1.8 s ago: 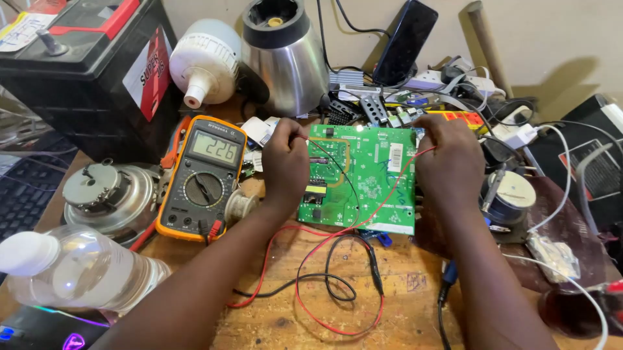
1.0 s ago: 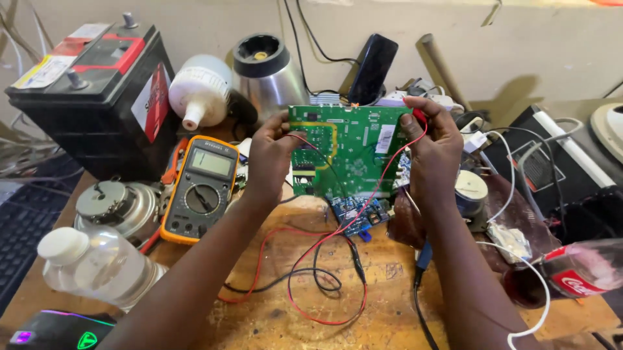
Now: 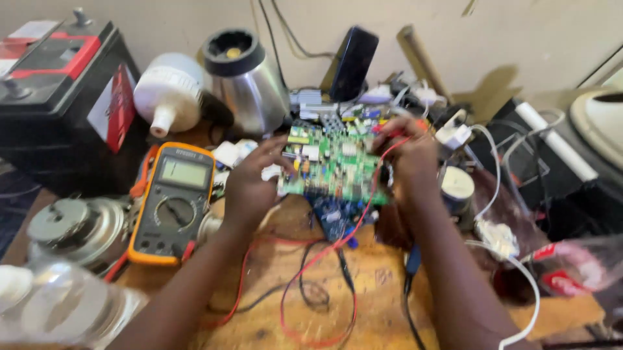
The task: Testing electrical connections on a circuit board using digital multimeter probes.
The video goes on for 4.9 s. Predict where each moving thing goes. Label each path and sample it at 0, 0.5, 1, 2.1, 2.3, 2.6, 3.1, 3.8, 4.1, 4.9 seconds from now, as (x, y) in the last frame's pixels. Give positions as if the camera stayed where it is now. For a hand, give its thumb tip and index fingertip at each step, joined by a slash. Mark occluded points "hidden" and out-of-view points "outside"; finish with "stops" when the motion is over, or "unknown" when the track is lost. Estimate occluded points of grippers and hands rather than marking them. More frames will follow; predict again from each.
green circuit board: (336, 163) (339, 174) (337, 165) (331, 161) (332, 164) (331, 169) (330, 174) stops
red multimeter probe: (417, 128) (389, 145) (376, 132) (377, 150) (383, 150) (388, 145) (364, 149) (359, 147) (349, 150) (350, 168)
black multimeter probe: (274, 171) (285, 169) (293, 170) (282, 168) (280, 171) (278, 172) (284, 180) (296, 165) (302, 169) (310, 163)
blue circuit board: (341, 210) (341, 210) (341, 210) (331, 211) (318, 228) stops
left hand: (279, 181)/(290, 178) (286, 166)/(285, 165) (303, 176)/(293, 170) (292, 165)/(289, 168) (289, 163)/(284, 163) (291, 168)/(284, 168) (293, 172)/(278, 185) (307, 185)/(319, 155) (315, 172)/(315, 162) (312, 170)/(312, 154)
right hand: (380, 149)/(382, 137) (382, 151)/(384, 134) (369, 138)/(365, 121) (364, 151)/(381, 135) (370, 147)/(377, 145) (379, 137)/(372, 131) (358, 157)/(355, 144) (347, 148)/(340, 140) (343, 153)/(336, 143) (327, 163)/(326, 158)

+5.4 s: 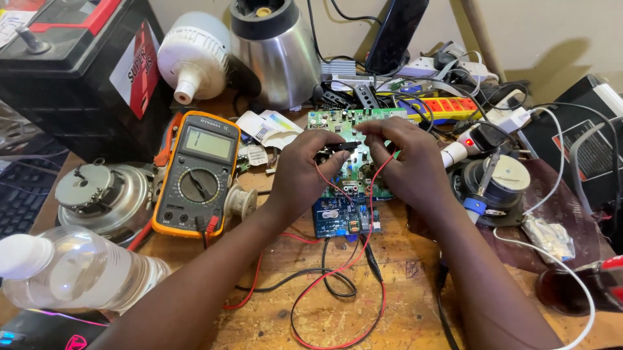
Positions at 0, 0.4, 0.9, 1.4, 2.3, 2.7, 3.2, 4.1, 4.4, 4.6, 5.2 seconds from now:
red multimeter probe: (391, 148) (370, 134) (375, 131) (380, 130) (398, 124) (389, 132) (387, 138) (384, 143) stops
black multimeter probe: (342, 147) (331, 147) (330, 149) (330, 146) (320, 148) (337, 156) (344, 159) (351, 159) stops
left hand: (347, 150)/(344, 138) (340, 149)/(335, 143) (339, 149)/(334, 147) (341, 145)/(334, 143) (328, 148)/(326, 141) (343, 163)/(345, 156) (350, 163)/(352, 154) (356, 166)/(363, 155) stops
right hand: (365, 134)/(360, 125) (366, 137)/(359, 120) (378, 129)/(366, 119) (386, 132)/(371, 119) (395, 137)/(391, 123) (385, 139)/(383, 127) (386, 144)/(380, 131) (378, 146)/(376, 137) (379, 146)/(376, 137) (377, 146)/(375, 137) (374, 148)/(373, 138)

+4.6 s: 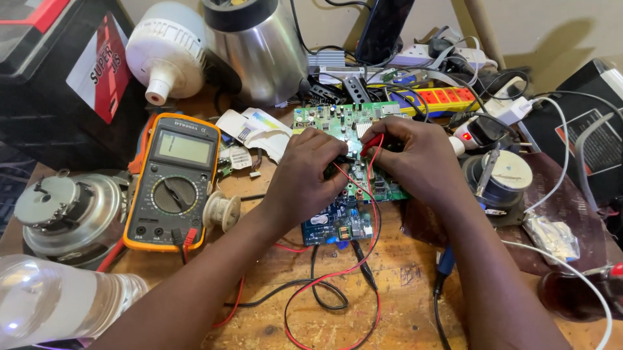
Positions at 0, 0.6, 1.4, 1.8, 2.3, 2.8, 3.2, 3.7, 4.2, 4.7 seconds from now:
red multimeter probe: (373, 142) (369, 143) (363, 146) (364, 145) (363, 148) (396, 119) (412, 111) (427, 104) (425, 108) (427, 109)
black multimeter probe: (341, 159) (337, 162) (336, 158) (337, 160) (340, 164) (340, 162) (336, 163) (336, 162) (302, 135) (294, 130)
left hand: (347, 166)/(350, 152) (349, 165)/(349, 155) (341, 164)/(346, 153) (343, 168)/(345, 160) (348, 173)/(350, 162) (347, 167)/(355, 155) (345, 167)/(352, 153) (346, 166)/(353, 153) (305, 137)/(310, 123) (295, 133)/(299, 117)
right hand: (365, 145)/(363, 135) (362, 147)/(361, 136) (354, 150)/(354, 140) (355, 150)/(354, 140) (357, 154)/(354, 141) (389, 131)/(386, 116) (406, 118)/(401, 105) (430, 110)/(416, 100) (410, 124)/(417, 107) (412, 125)/(417, 108)

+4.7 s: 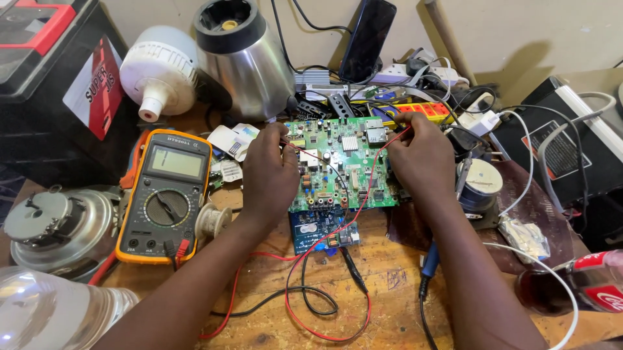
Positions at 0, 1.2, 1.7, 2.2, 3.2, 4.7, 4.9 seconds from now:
green circuit board: (341, 163) (349, 108) (339, 162) stops
red multimeter probe: (405, 122) (440, 83) (392, 134) (409, 115) (378, 140) (376, 157) (376, 154)
black multimeter probe: (283, 144) (252, 98) (294, 148) (338, 166) (336, 170) (345, 175) (345, 174)
left hand: (284, 146)/(288, 131) (244, 99)/(246, 77) (292, 139)/(295, 127) (350, 172)/(354, 160) (340, 175)/(348, 165) (348, 180)/(354, 171) (348, 180)/(353, 171)
right hand: (393, 137)/(397, 121) (417, 106)/(434, 92) (396, 146)/(383, 127) (401, 141)/(410, 112) (369, 128)/(370, 152) (362, 152)/(369, 168) (362, 150)/(368, 166)

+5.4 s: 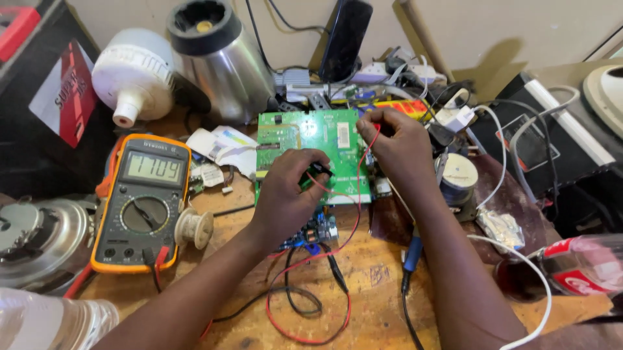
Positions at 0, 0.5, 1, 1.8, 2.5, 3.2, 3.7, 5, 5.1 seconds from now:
red multimeter probe: (376, 127) (372, 125) (351, 134) (335, 143) (337, 144) (337, 147) (335, 149) (338, 155) (337, 154)
black multimeter probe: (320, 169) (289, 148) (295, 151) (298, 155) (305, 160) stops
left hand: (325, 175)/(328, 164) (295, 151)/(295, 135) (301, 157)/(302, 142) (304, 163)/(307, 152) (309, 164)/(315, 154) stops
right hand: (361, 125)/(360, 125) (361, 131)/(361, 122) (347, 143)/(342, 128) (331, 146)/(327, 135) (332, 149)/(332, 139) (333, 153)/(329, 142) (328, 152)/(325, 143) (336, 161)/(332, 151) (336, 162)/(332, 152)

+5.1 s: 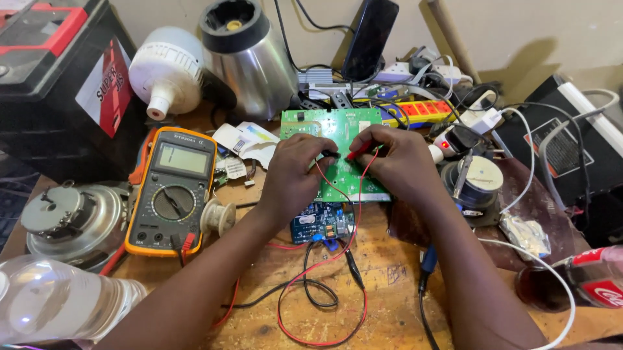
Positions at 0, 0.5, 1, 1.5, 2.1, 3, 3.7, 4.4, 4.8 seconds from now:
red multimeter probe: (359, 151) (355, 161) (353, 160) (360, 159) (358, 167) stops
black multimeter probe: (329, 154) (321, 159) (326, 162) (323, 161) (327, 170) (327, 171) (326, 172) (331, 176) (333, 175)
left hand: (334, 158)/(336, 150) (328, 166)/(332, 159) (331, 168)/(335, 161) (328, 167)/(333, 161) (331, 175)/(336, 171) (332, 175)/(338, 170) (333, 178)/(336, 173) (339, 181)/(340, 176) (341, 181)/(342, 177)
right hand: (358, 159)/(354, 149) (352, 174)/(348, 164) (349, 172)/(347, 161) (358, 165)/(354, 156) (357, 173)/(352, 166) (351, 171)/(348, 166) (353, 171)/(350, 165) stops

